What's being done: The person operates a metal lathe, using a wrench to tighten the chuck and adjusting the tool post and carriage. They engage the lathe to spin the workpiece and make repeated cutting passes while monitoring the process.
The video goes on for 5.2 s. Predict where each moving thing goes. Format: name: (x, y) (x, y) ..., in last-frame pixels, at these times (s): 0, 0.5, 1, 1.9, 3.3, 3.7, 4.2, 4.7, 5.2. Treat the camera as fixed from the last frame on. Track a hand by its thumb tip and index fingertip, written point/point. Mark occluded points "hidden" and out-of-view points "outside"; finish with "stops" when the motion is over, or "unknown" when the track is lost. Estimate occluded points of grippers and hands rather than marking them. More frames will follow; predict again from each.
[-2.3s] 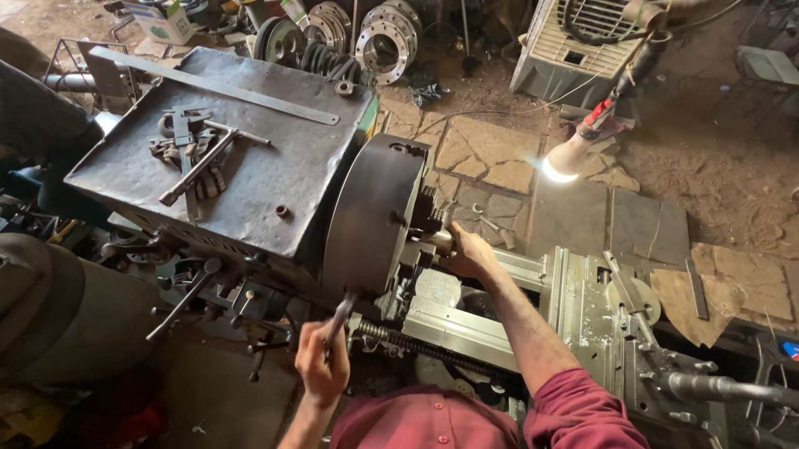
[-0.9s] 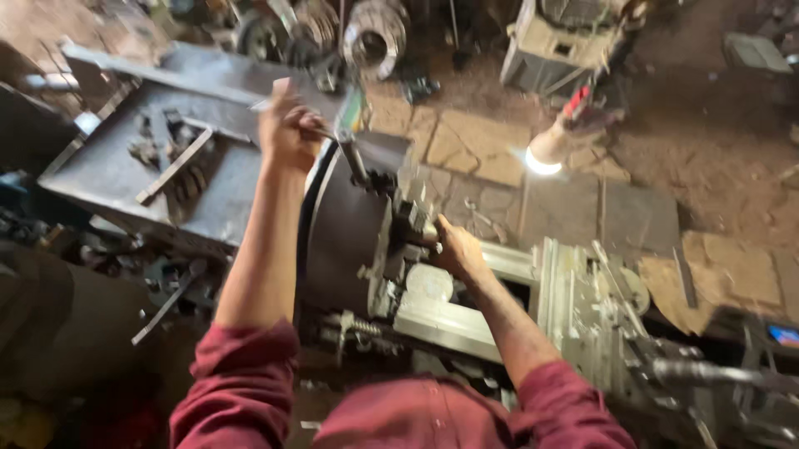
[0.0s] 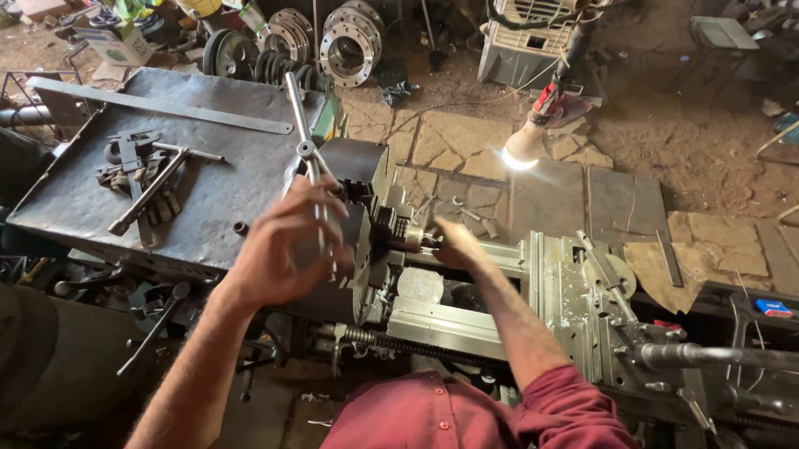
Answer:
steel T-handle chuck key: (308, 155) (307, 173) (323, 123) (323, 165) (261, 286) (332, 162) (368, 164) (346, 158) (332, 253)
left hand: (345, 251)/(334, 230) (342, 131)/(344, 120) (288, 78)/(284, 91) (304, 125)/(297, 130) (233, 271)/(253, 275) (297, 133)/(295, 136) (351, 137)/(348, 139) (329, 134)/(320, 133) (307, 236)/(306, 213)
right hand: (435, 247)/(426, 227) (230, 275)/(255, 273) (464, 131)/(450, 169) (373, 210)/(373, 225) (308, 381)/(308, 335) (384, 185)/(385, 192) (414, 178)/(416, 198) (411, 184)/(408, 205) (405, 318)/(393, 284)

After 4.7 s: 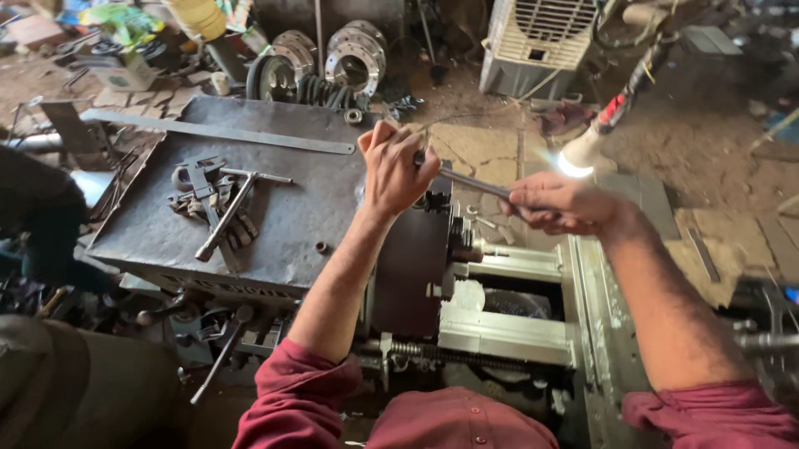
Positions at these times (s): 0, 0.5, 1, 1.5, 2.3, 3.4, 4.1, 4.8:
steel T-handle chuck key: (447, 175) (437, 272) (420, 300) (435, 148) (453, 169) (449, 387) (457, 127) (450, 129)
left hand: (431, 153)/(421, 152) (425, 252)/(423, 230) (423, 328)/(420, 309) (422, 181)/(407, 178) (431, 185)/(400, 181) (419, 384)/(414, 375) (440, 138)/(416, 140) (435, 150)/(423, 149)
right hand: (516, 196)/(509, 216) (510, 326)/(489, 294) (530, 351)/(521, 352) (461, 129)/(476, 92) (494, 162)/(537, 157) (487, 380)/(515, 370) (506, 116)/(544, 104) (458, 119)/(488, 97)

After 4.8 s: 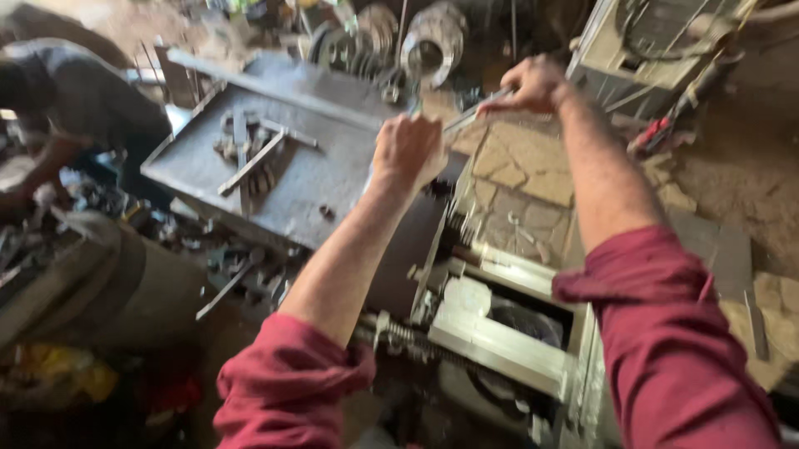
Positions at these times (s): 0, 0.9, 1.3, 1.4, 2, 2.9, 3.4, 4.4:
steel T-handle chuck key: (456, 125) (380, 345) (409, 369) (428, 369) (544, 358) (545, 311) stops
short lathe control lever: (281, 297) (281, 297) (281, 297) (281, 297) (275, 282) (273, 299) (276, 305) (274, 289)
left hand: (441, 144)/(430, 141) (371, 341)/(375, 325) (395, 367)/(401, 356) (383, 348)/(389, 334) (314, 293)/(280, 275) (310, 307)/(279, 302) (313, 301)/(295, 274) (316, 297)/(289, 282)
right hand: (469, 116)/(511, 99) (425, 351)/(435, 347) (412, 389)/(418, 370) (423, 383)/(427, 376) (539, 325)/(548, 324) (502, 300)/(505, 296) (480, 293)/(487, 298) (524, 273)/(517, 278)

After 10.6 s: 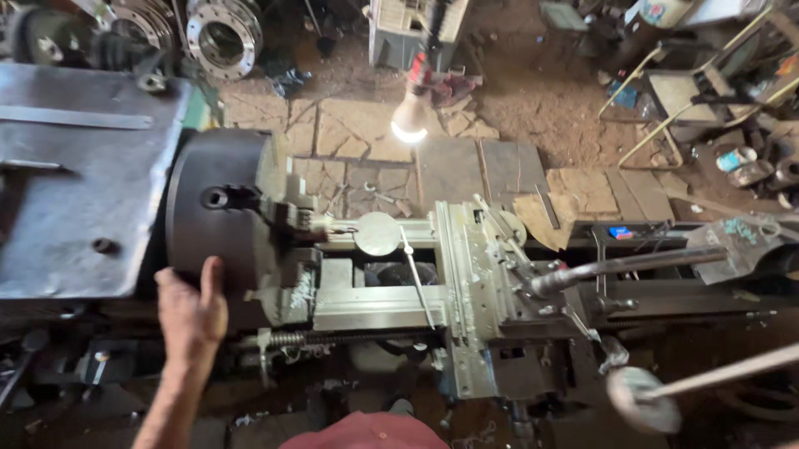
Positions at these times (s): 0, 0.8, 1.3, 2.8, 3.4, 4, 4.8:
surface gauge with round base: (662, 393) (379, 212) (379, 211) (379, 212) (373, 223) (361, 225) (361, 228)
left hand: (214, 260)/(180, 267) (219, 265)/(195, 272) (218, 267)/(192, 273) (374, 223)/(372, 209) (256, 366)/(252, 361) (130, 355)/(78, 342) (150, 353)/(89, 359)
right hand: (782, 246)/(755, 253) (390, 168)/(392, 173) (389, 205)/(387, 170) (374, 239)/(378, 217) (367, 248)/(368, 218) (355, 248)/(350, 219) (356, 249)/(354, 221)

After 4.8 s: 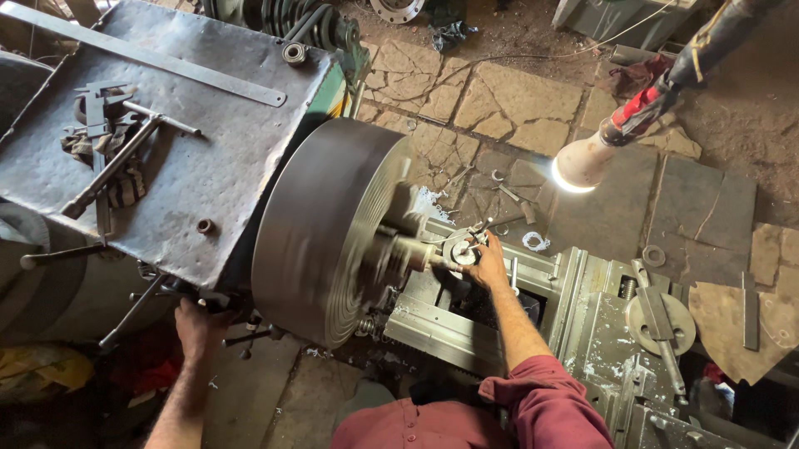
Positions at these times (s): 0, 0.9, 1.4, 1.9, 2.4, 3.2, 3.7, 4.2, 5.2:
left hand: (239, 305)/(195, 294) (239, 312)/(196, 287) (430, 381)/(427, 370) (479, 225)/(474, 229) (477, 227)/(472, 227) (479, 237)/(467, 225) (474, 228)/(469, 224) (471, 223)/(469, 222) (480, 211)/(473, 214)
right hand: (455, 268)/(464, 235) (454, 267)/(469, 230) (499, 236)/(483, 235) (495, 210)/(482, 225) (497, 208)/(486, 224) (473, 238)/(486, 229) (490, 231)/(483, 240) (496, 219)/(486, 221) (493, 226)/(495, 221)

